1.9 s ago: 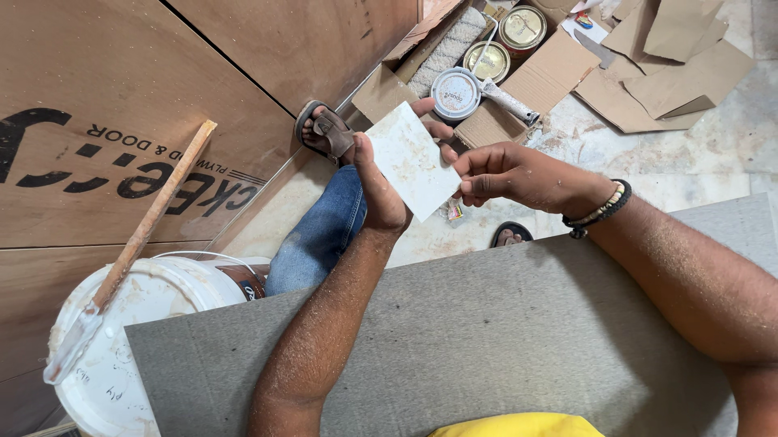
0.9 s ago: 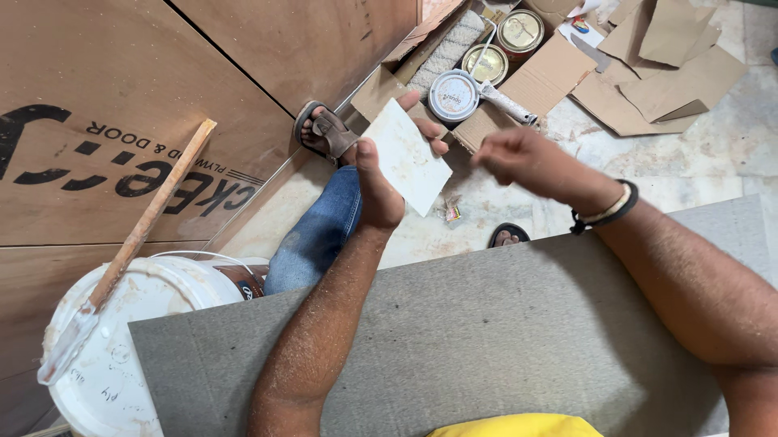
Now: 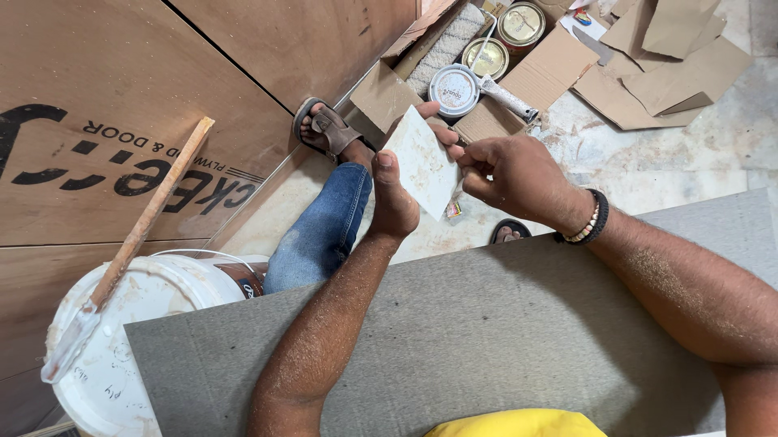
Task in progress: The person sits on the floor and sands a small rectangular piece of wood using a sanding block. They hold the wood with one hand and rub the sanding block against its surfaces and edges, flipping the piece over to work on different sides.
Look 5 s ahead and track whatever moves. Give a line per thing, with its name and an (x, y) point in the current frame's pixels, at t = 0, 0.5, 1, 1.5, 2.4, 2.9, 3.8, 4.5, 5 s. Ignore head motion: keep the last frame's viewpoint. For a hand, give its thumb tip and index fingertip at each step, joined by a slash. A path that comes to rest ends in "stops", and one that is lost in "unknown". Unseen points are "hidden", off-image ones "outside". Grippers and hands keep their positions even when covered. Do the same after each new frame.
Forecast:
small white rectangular laminate piece: (422, 163) (422, 165) (427, 168) (441, 174) (433, 168) (434, 173) (452, 198) stops
left hand: (378, 155)/(436, 108) (378, 151)/(437, 120) (378, 139)/(443, 119) (416, 147)/(456, 135) (380, 131)/(450, 127) (384, 138)/(456, 137) (443, 162)/(482, 141) (439, 162)/(474, 141) (430, 159)/(475, 147)
right hand: (465, 176)/(469, 169) (472, 169)/(470, 164) (465, 169)/(463, 173) (470, 170)/(478, 172) (480, 157)/(499, 167) (448, 182)/(449, 163) (459, 169)/(455, 157) (451, 170)/(452, 153) (461, 156)/(472, 150)

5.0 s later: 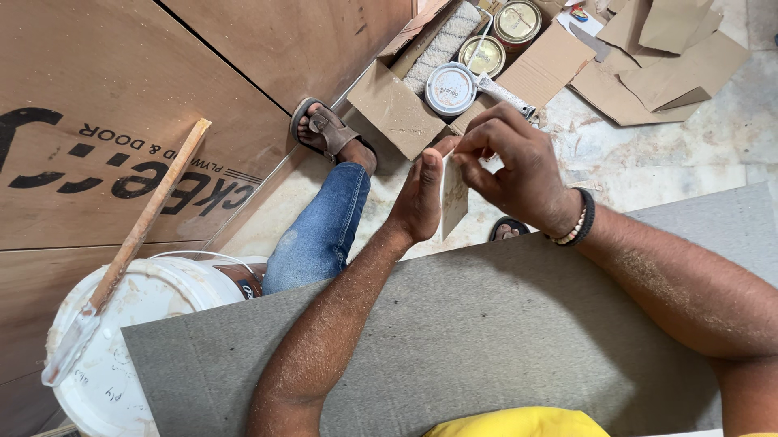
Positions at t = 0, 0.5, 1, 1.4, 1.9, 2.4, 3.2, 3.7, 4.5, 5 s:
small white rectangular laminate piece: (453, 195) (447, 186) (452, 199) (428, 238) (410, 237) (466, 198) (484, 159) stops
left hand: (427, 159)/(472, 146) (415, 150)/(471, 157) (431, 151)/(475, 173) (431, 199)/(436, 217) (405, 205)/(404, 206) (440, 169)/(438, 173) (454, 151)/(442, 142) (449, 148)/(441, 137) (451, 152)/(439, 145) (449, 150)/(438, 145)
right hand: (457, 155)/(469, 149) (457, 163)/(459, 139) (466, 160)/(461, 153) (433, 205)/(437, 197) (432, 208)/(444, 216) (489, 186)/(494, 192) (497, 137)/(499, 140) (492, 137)/(498, 140) stops

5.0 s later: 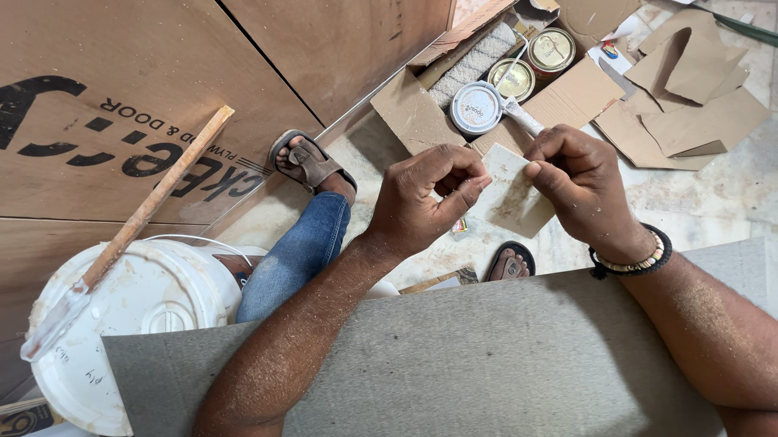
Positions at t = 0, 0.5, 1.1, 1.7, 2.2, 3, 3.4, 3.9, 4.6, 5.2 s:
small white rectangular laminate piece: (515, 192) (498, 205) (519, 180) (512, 191) (516, 190) (518, 187) (495, 190) (507, 200) (500, 197) (506, 195)
left hand: (487, 181)/(476, 173) (484, 168)/(474, 161) (484, 161)/(467, 156) (477, 179)/(485, 153) (478, 160)/(490, 148) (487, 174)/(474, 163) (479, 141)/(467, 138) (492, 167)/(483, 163) (483, 158)/(479, 157) (483, 165)/(482, 155)
right hand: (528, 167)/(534, 172) (503, 192)/(501, 182) (524, 159)/(521, 159) (514, 174)/(512, 168) (515, 169)/(514, 167) (514, 163)/(509, 170) (499, 178)/(497, 168) (499, 183)/(504, 178) (505, 174)/(508, 171) (516, 168)/(515, 168)

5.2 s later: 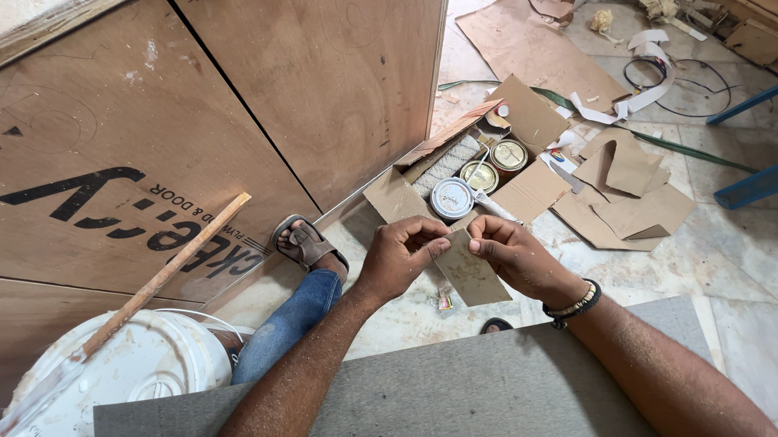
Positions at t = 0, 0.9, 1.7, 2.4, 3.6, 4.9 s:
small white rectangular laminate piece: (469, 267) (452, 263) (448, 268) (453, 259) (452, 255) (446, 252)
left hand: (448, 243)/(446, 236) (445, 234)/(440, 234) (449, 241)/(440, 240) (449, 240)/(443, 237) (444, 230)/(439, 231) (438, 225)/(435, 225)

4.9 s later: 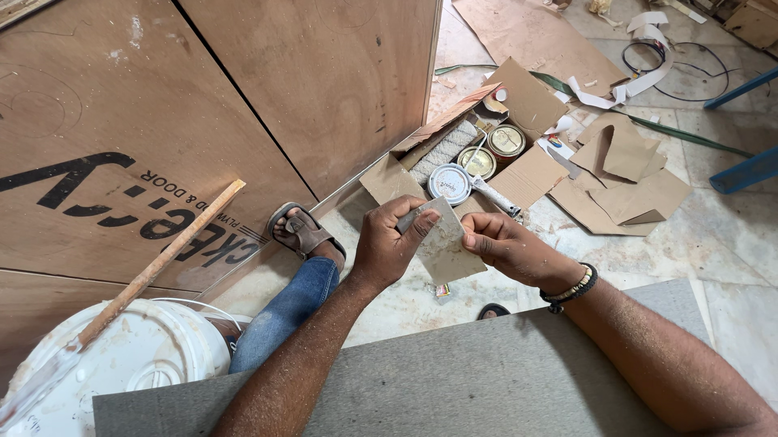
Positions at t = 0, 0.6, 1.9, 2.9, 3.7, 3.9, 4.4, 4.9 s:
small white rectangular laminate piece: (444, 242) (432, 226) (464, 236) (455, 233) (448, 240) (452, 240) stops
left hand: (436, 214)/(432, 215) (424, 203)/(417, 203) (458, 246)/(449, 213) (438, 223)/(442, 221) (452, 232)/(436, 237) (453, 234)/(439, 234) (449, 234)/(454, 240) (454, 235)/(446, 241)
right hand: (469, 235)/(463, 247) (466, 230)/(477, 234) (466, 227)/(489, 227) (467, 228)/(464, 224) (463, 237)/(464, 233) stops

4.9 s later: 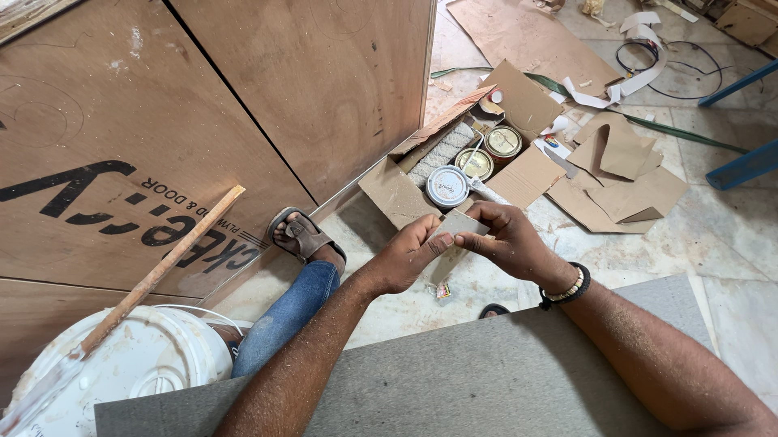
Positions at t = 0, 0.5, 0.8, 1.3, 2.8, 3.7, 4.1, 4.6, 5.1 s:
small white rectangular laminate piece: (451, 243) (451, 242) (453, 238) (454, 236) (458, 231) (458, 236) (461, 241) (486, 212) (476, 221)
left hand: (451, 235)/(444, 241) (456, 238)/(455, 238) (457, 234)/(445, 235) (447, 224)/(449, 226) (443, 224)/(450, 217) (447, 233)/(453, 230) (446, 229)/(452, 223) (418, 210)/(431, 219) (437, 217)/(437, 213)
right hand: (459, 241)/(462, 236) (460, 238)/(461, 234) (461, 234)/(462, 229) (462, 230)/(463, 229) (470, 224)/(470, 223) (465, 225)/(460, 195) (467, 217)/(451, 199) (496, 193)/(486, 183) (483, 201)/(474, 193)

